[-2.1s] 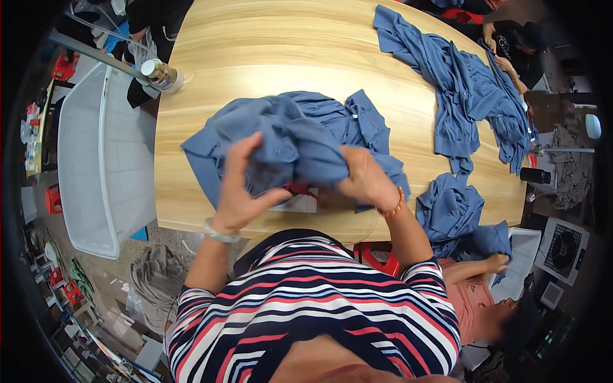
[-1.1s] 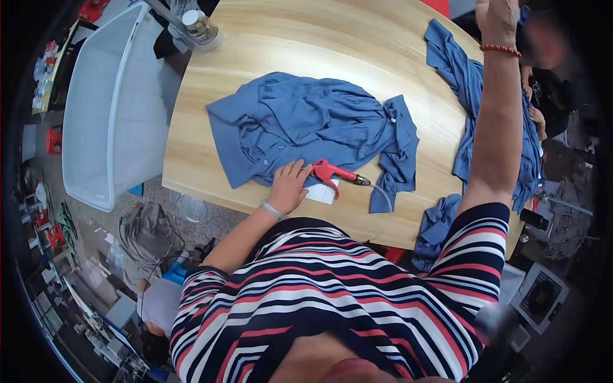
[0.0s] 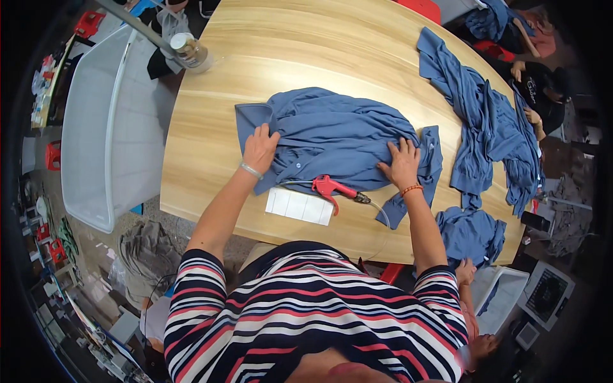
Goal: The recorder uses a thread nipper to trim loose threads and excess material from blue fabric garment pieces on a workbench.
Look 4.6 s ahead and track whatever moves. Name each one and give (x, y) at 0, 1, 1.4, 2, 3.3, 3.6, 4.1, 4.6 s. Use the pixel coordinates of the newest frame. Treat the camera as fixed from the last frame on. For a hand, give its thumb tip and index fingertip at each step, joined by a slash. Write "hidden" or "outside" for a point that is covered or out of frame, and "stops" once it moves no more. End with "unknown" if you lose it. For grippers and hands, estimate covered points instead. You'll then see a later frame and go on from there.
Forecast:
blue buttoned garment: (326, 142) (337, 132) stops
left hand: (271, 143)/(276, 135) (308, 153)/(311, 148) (312, 152)/(315, 148) (321, 165)/(319, 163) (323, 166)/(319, 165) (320, 172)/(326, 160) (326, 171)/(327, 167) (331, 169)/(329, 164)
right hand: (378, 161)/(387, 141) (323, 156)/(321, 151) (322, 155)/(325, 154) (332, 144)/(333, 146) (337, 170)/(336, 162) (336, 175)/(334, 167) (337, 174)/(336, 170) (342, 169)/(343, 168)

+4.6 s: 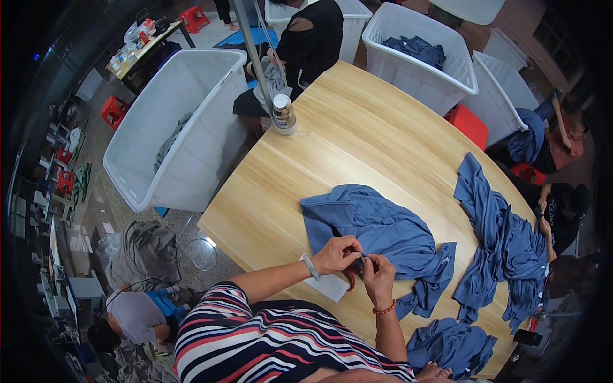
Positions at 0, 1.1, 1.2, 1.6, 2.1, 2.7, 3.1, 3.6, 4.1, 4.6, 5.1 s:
blue buttoned garment: (374, 228) (371, 225) (370, 223) (380, 230) (382, 227) (380, 226) (384, 221) (383, 223) (389, 228) (394, 229) (399, 234)
left hand: (358, 255)/(358, 251) (351, 252)/(356, 248) (346, 251)/(348, 247) (340, 257)/(339, 251) (327, 236)/(334, 231) (347, 244)/(352, 238) (361, 254)/(365, 241) (355, 248)/(358, 248) (358, 249)/(361, 249) (354, 247)/(353, 248) (351, 246)/(354, 241)
right hand: (367, 258)/(367, 258) (364, 260)/(367, 256) (367, 258)/(370, 255) (373, 255)/(375, 251) (356, 252)/(356, 245) (357, 248)/(358, 244) (378, 232)/(378, 234) (392, 229)/(390, 229) (369, 244)/(369, 244) (364, 253)/(368, 247) (360, 252)/(363, 245)

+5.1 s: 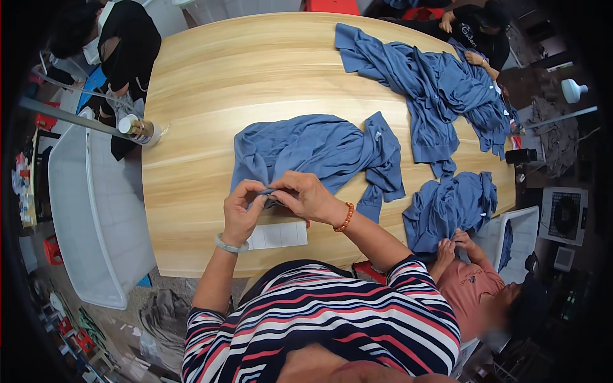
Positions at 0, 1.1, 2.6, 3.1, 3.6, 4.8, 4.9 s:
blue buttoned garment: (302, 151) (295, 155) (296, 149) (301, 152) (312, 152) (330, 152) (327, 152)
left hand: (265, 196)/(265, 191) (274, 200)/(273, 193) (289, 202)/(285, 186) (279, 198)/(281, 196) (271, 197)/(273, 197) (259, 189)/(256, 183) (263, 190)/(260, 184)
right hand: (277, 196)/(274, 188) (285, 202)/(283, 197) (287, 170)/(291, 170) (285, 182)/(286, 182) (281, 194)/(281, 189) stops

